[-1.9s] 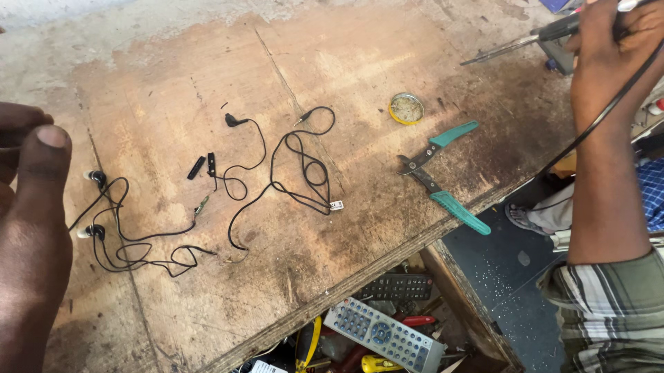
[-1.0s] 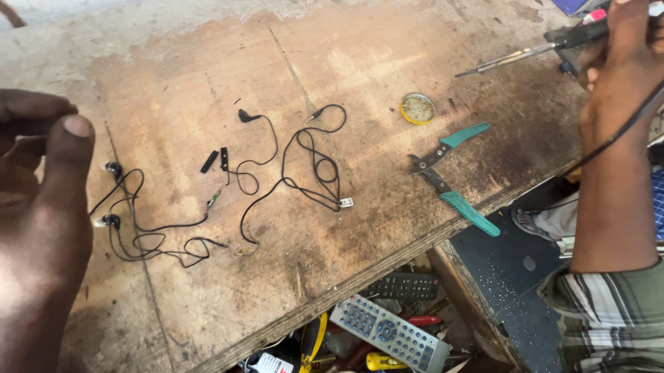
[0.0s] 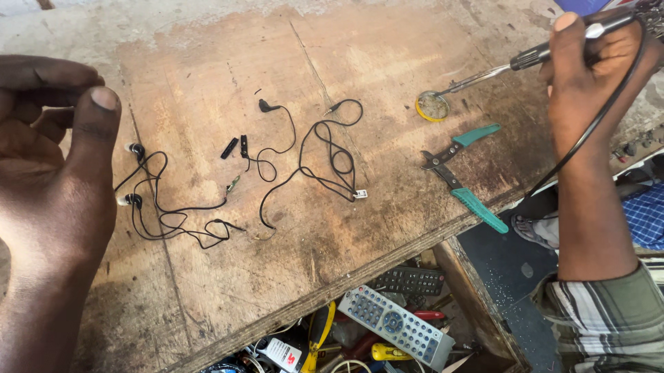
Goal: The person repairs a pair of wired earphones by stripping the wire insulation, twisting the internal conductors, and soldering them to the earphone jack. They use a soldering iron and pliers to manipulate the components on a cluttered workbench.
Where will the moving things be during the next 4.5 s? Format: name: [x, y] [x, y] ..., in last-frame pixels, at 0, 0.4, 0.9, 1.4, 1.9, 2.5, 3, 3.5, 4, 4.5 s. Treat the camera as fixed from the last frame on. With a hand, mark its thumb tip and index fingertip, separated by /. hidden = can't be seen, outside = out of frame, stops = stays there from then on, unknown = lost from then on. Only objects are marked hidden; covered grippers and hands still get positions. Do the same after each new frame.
black-handled soldering iron: [524, 60] [511, 65] [497, 94] [485, 118] [464, 169] [438, 167] [376, 118] [393, 151] [276, 123] [290, 126]
black earphones with small green circuit board: [231, 186] [231, 186] [231, 186] [231, 186] [231, 186] [232, 203] [228, 188] [228, 164] [270, 181] [289, 188]
left hand: [97, 114]/[80, 97] [78, 110]/[62, 97] [91, 99]/[68, 83] [206, 193]/[206, 188] [225, 238]/[219, 233] [219, 217]/[210, 213] [211, 205]/[212, 198] [214, 191]/[228, 161] [251, 217]/[266, 192] [261, 231]/[279, 203]
right hand: [567, 31]/[567, 47] [556, 50]/[553, 61] unknown

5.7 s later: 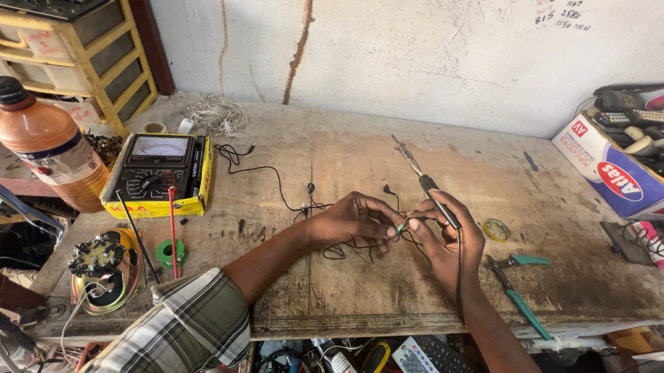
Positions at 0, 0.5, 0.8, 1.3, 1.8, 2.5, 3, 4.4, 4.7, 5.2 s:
black-handled soldering iron: [427, 183] [430, 182] [429, 185] [429, 185] [424, 186] [421, 186] [422, 188] [418, 193] [420, 195] [425, 185]
right hand: [413, 223]/[432, 191] [414, 223]/[434, 191] [414, 226]/[435, 194] [414, 225]/[434, 191] [407, 231]/[426, 198] [406, 231]/[424, 198] [406, 232]/[425, 200] [407, 233]/[425, 205] [408, 236]/[429, 208] [404, 234]/[426, 199]

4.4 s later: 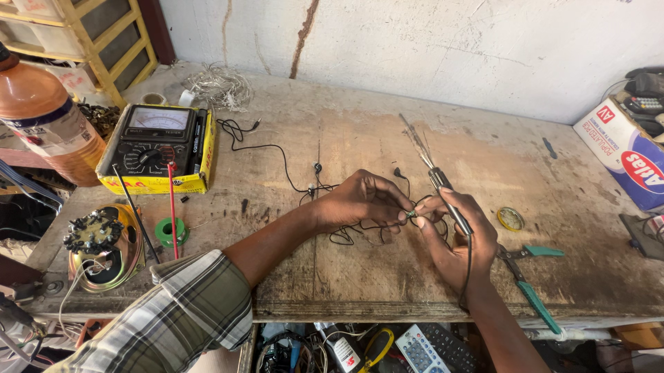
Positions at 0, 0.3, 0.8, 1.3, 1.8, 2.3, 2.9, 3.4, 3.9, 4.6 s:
black-handled soldering iron: [437, 176] [439, 179] [444, 168] [453, 169] [456, 168] [455, 169] [457, 170] [452, 167] [456, 170] [448, 171]
right hand: [421, 218]/[444, 190] [422, 221]/[449, 193] [418, 219]/[446, 183] [427, 214]/[456, 183] [429, 212]/[461, 182] [429, 213]/[460, 182] [430, 213]/[462, 181] [429, 209]/[453, 177] [428, 215]/[460, 186] [425, 215]/[453, 185]

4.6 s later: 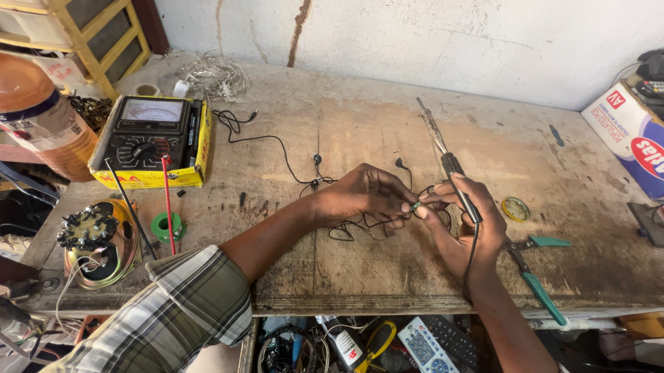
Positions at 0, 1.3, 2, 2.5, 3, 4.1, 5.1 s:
black-handled soldering iron: [449, 162] [447, 160] [438, 164] [431, 167] [430, 169] [430, 168] [439, 164]
left hand: [405, 209]/[414, 202] [400, 194]/[410, 196] [402, 198]/[411, 200] stops
right hand: [425, 207]/[455, 175] [424, 208]/[450, 176] [427, 207]/[443, 177] [416, 213]/[436, 179] [421, 213]/[436, 180] [418, 215]/[437, 179] [414, 214]/[447, 173]

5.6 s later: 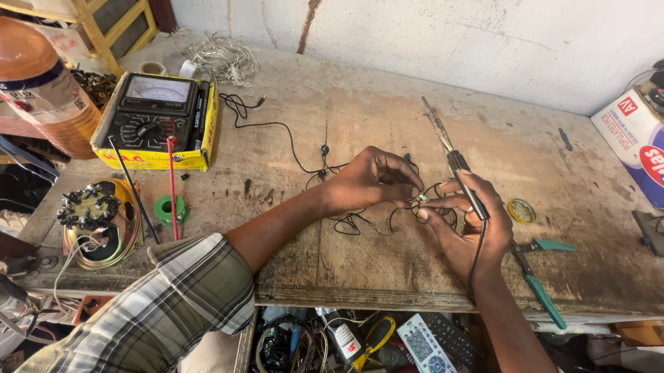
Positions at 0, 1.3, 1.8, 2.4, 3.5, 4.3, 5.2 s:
black-handled soldering iron: [456, 160] [519, 205] [512, 228] [492, 238] [479, 235] [478, 231] [482, 235]
black earphones with small green circuit board: [421, 197] [401, 181] [401, 182] [397, 189] stops
left hand: [414, 193]/[419, 192] [395, 174]/[400, 172] [396, 174]/[399, 173] [394, 183]/[400, 181] stops
right hand: [423, 212]/[460, 169] [563, 235]/[558, 217] [567, 249]/[556, 240] [538, 264]/[537, 252] [520, 260]/[520, 244] [517, 259]/[527, 238] [523, 261]/[523, 241]

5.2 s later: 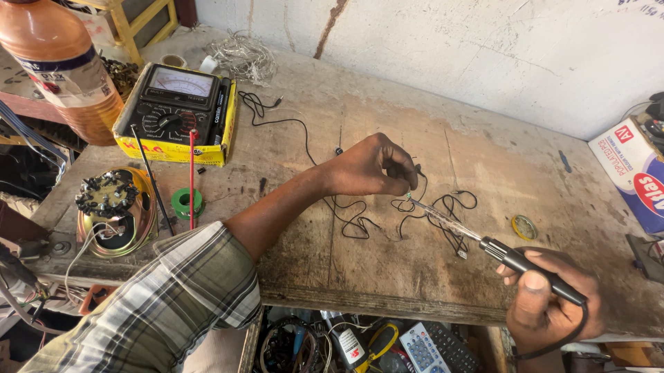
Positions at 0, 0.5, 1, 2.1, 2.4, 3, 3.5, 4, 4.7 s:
black-handled soldering iron: [492, 247] [491, 245] [488, 245] [489, 247] [489, 247] [492, 248] [496, 256] [588, 330] [579, 353]
right hand: [534, 274]/[532, 254] [530, 268]/[524, 254] [529, 272]/[527, 255] [527, 269]/[516, 258] [529, 273]/[526, 260] [528, 272]/[525, 261] [543, 281]/[538, 263] [630, 344]/[609, 346] outside

